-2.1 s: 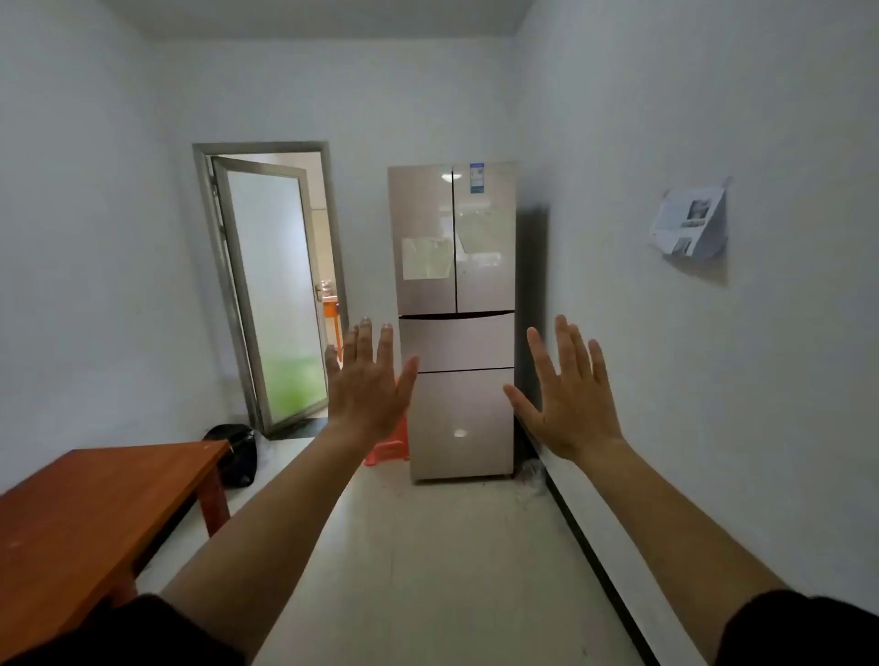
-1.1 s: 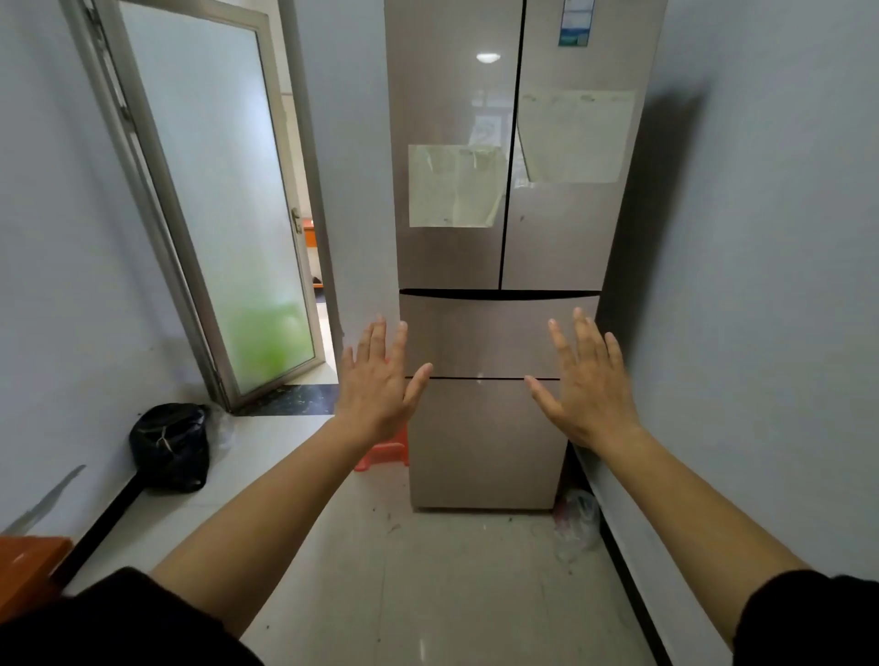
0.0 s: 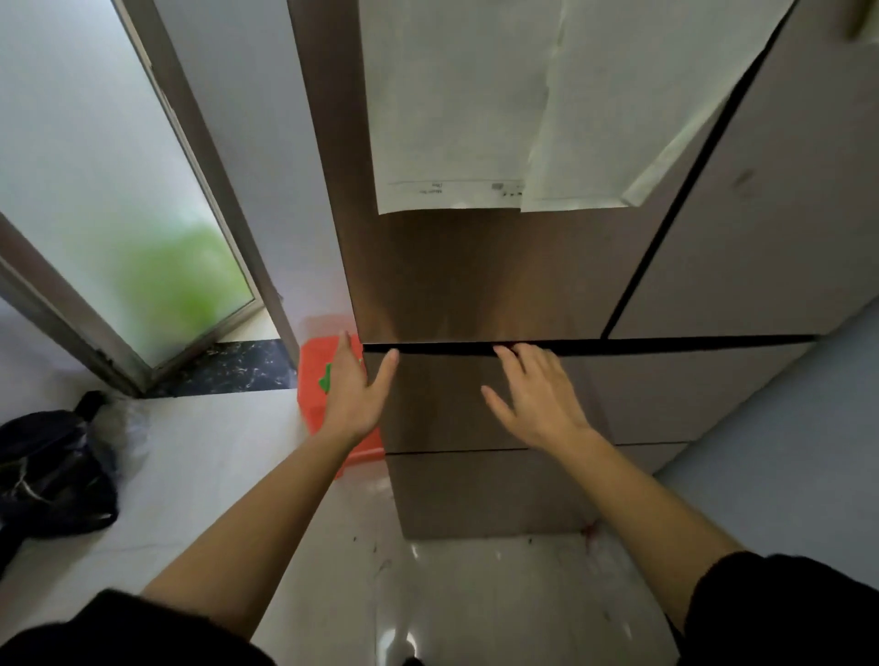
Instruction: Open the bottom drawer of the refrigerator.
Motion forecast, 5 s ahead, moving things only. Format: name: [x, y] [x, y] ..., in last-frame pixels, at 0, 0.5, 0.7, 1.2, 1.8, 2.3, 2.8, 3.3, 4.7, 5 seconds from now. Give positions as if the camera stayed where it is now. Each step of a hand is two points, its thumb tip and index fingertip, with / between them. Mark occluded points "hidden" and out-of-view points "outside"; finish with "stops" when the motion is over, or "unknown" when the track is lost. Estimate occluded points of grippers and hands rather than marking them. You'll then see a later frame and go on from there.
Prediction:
brown refrigerator compartment door: [584, 398] [572, 394] [582, 413] [652, 532] [844, 609] outside outside [796, 461] stops
clear plastic refrigerator drawer: hidden hidden hidden [553, 372] [553, 372] [553, 372] [553, 372] [553, 372] [556, 377] [564, 400]
left hand: [397, 346]/[359, 331] [394, 344]/[382, 348] [401, 396]/[389, 383] [514, 612]/[511, 608] outside outside [655, 548]/[664, 476] [522, 389]/[509, 380] [500, 363]/[514, 368] [509, 408]/[522, 412]
right hand: [488, 386]/[505, 349] [468, 388]/[495, 352] [482, 422]/[501, 388] [671, 615]/[648, 563] outside outside outside [592, 405]/[602, 385] [606, 357]/[595, 360] [619, 396]/[607, 408]

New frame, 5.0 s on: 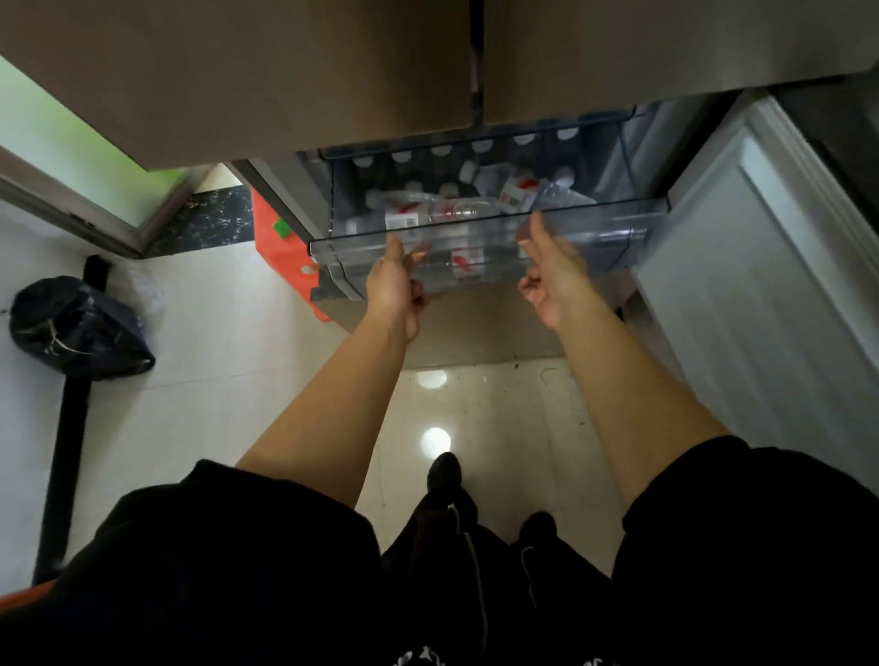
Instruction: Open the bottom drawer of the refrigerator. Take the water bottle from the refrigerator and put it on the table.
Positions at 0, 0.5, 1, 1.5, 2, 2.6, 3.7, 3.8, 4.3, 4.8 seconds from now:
clear plastic refrigerator drawer: [483, 227] [488, 255] [496, 267] stops
clear water bottle with white cap: [416, 214] [416, 214] [416, 214] [414, 257] [398, 245] [440, 228] [47, 634] outside hidden hidden
clear water bottle with white cap: [526, 194] [526, 194] [526, 194] [515, 233] [526, 223] [547, 217] [338, 336] [209, 434] outside outside
left hand: [394, 243]/[415, 246] [401, 299]/[422, 302] [410, 242]/[394, 248] [419, 296]/[418, 247] [414, 288]/[398, 238] [467, 253]/[438, 171] [170, 433]/[72, 370] [13, 558]/outside outside unknown
right hand: [532, 216]/[524, 233] [538, 285]/[533, 295] [537, 226]/[540, 240] [512, 270]/[529, 229] [527, 257]/[553, 213] [519, 256]/[556, 200] [326, 380]/[345, 252] [221, 459]/[205, 324] outside outside

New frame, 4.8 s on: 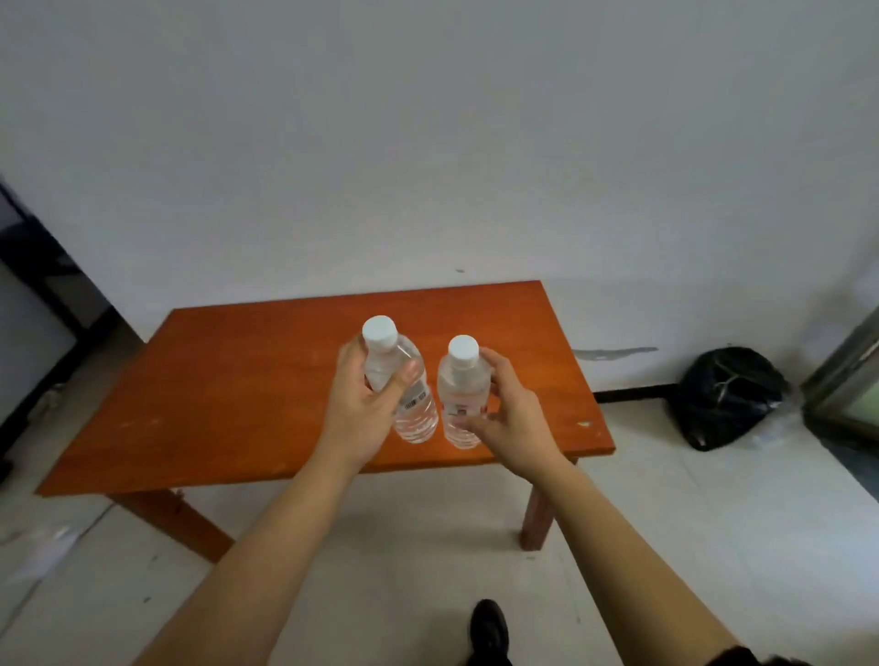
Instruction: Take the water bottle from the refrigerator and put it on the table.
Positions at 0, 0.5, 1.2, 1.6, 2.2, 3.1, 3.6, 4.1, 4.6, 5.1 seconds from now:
clear water bottle with white cap: [400, 382] [323, 263] [306, 265] [303, 269] [305, 277] stops
clear water bottle with white cap: [464, 393] [365, 282] [333, 273] stops
left hand: [417, 359]/[400, 334] [335, 245]/[327, 228] [304, 252]/[303, 239] [301, 253]/[299, 244] [278, 208]/[277, 199] [864, 438]/outside unknown
right hand: [451, 417]/[472, 346] [362, 295]/[364, 250] [328, 277]/[336, 251] [326, 276]/[333, 253] [332, 230]/[334, 209] outside unknown

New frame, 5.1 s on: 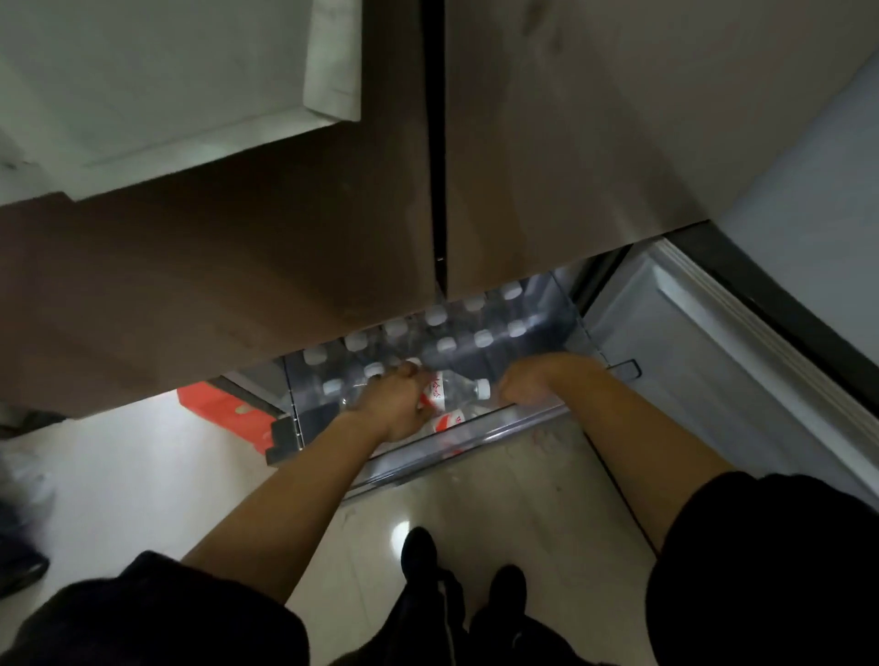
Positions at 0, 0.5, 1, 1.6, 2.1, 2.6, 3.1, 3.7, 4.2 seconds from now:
clear water bottle with white cap: [433, 391] [425, 391] [390, 361] [373, 381] [293, 523] hidden hidden hidden hidden
clear water bottle with white cap: [453, 426] [452, 422] [501, 367] [509, 348] [436, 406] outside hidden hidden hidden
left hand: [437, 406]/[433, 367] [439, 406]/[430, 365] [407, 378]/[372, 349] [404, 399]/[351, 354] [345, 492]/[242, 470] unknown
right hand: [502, 401]/[511, 404] [486, 421]/[501, 411] [502, 343]/[521, 337] [488, 354]/[564, 295] [403, 429]/[426, 352] outside unknown

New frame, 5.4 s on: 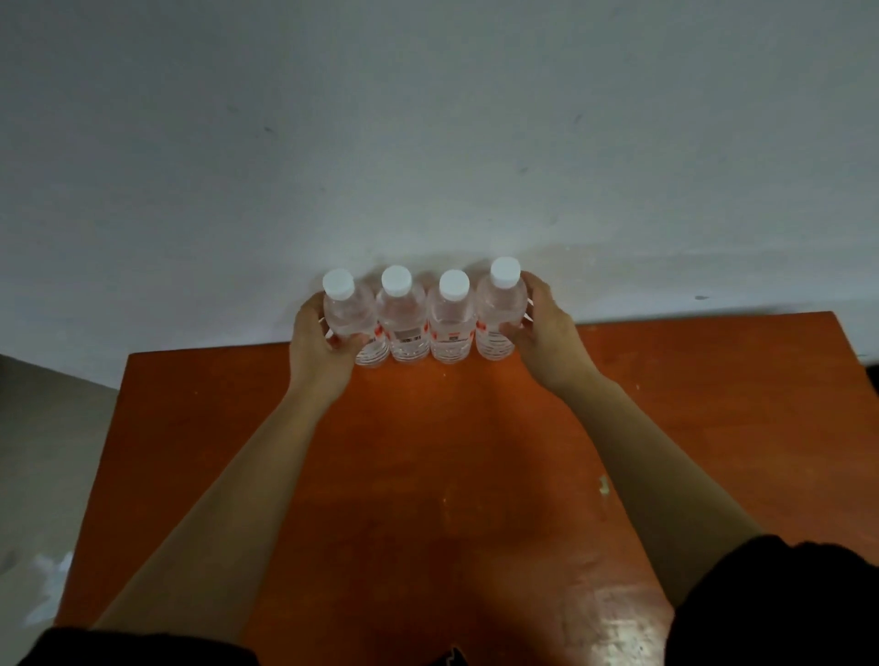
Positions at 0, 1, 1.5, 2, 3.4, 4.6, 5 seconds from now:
clear water bottle with white cap: [353, 319] [364, 333] stops
left hand: [370, 333]/[331, 291] outside unknown

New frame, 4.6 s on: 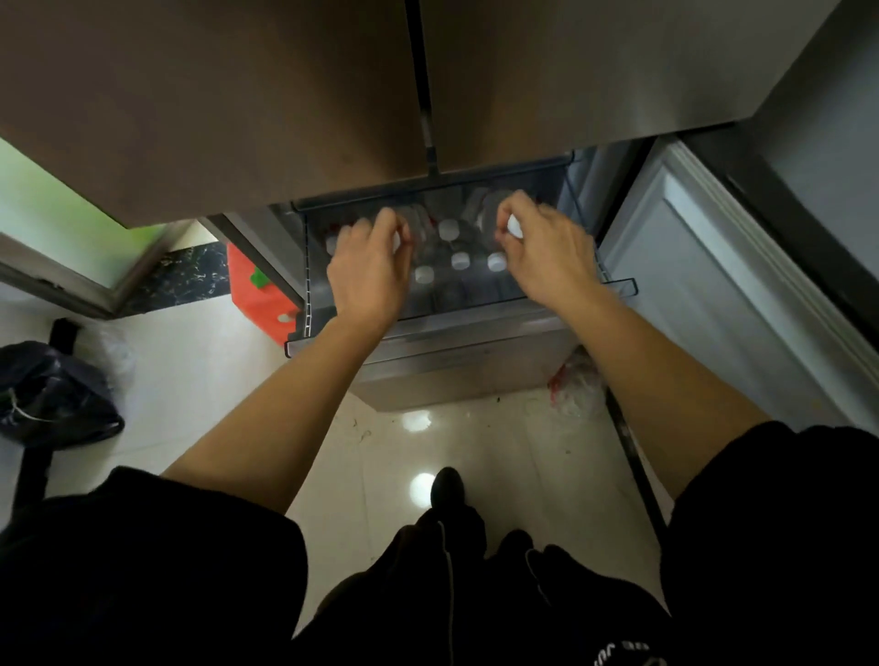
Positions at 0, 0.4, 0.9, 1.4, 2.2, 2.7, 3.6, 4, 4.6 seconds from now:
clear water bottle with white cap: [398, 261] [409, 267] [406, 266] [363, 257] outside hidden hidden outside outside
clear water bottle with white cap: [511, 247] [498, 257] [500, 262] [493, 252] outside hidden hidden outside outside
left hand: [405, 241]/[393, 236] [406, 232]/[400, 228] [439, 266]/[383, 247] [400, 266]/[331, 236] outside unknown
right hand: [502, 233]/[506, 225] [496, 228]/[493, 220] [476, 288]/[518, 236] [466, 279]/[501, 214] outside unknown

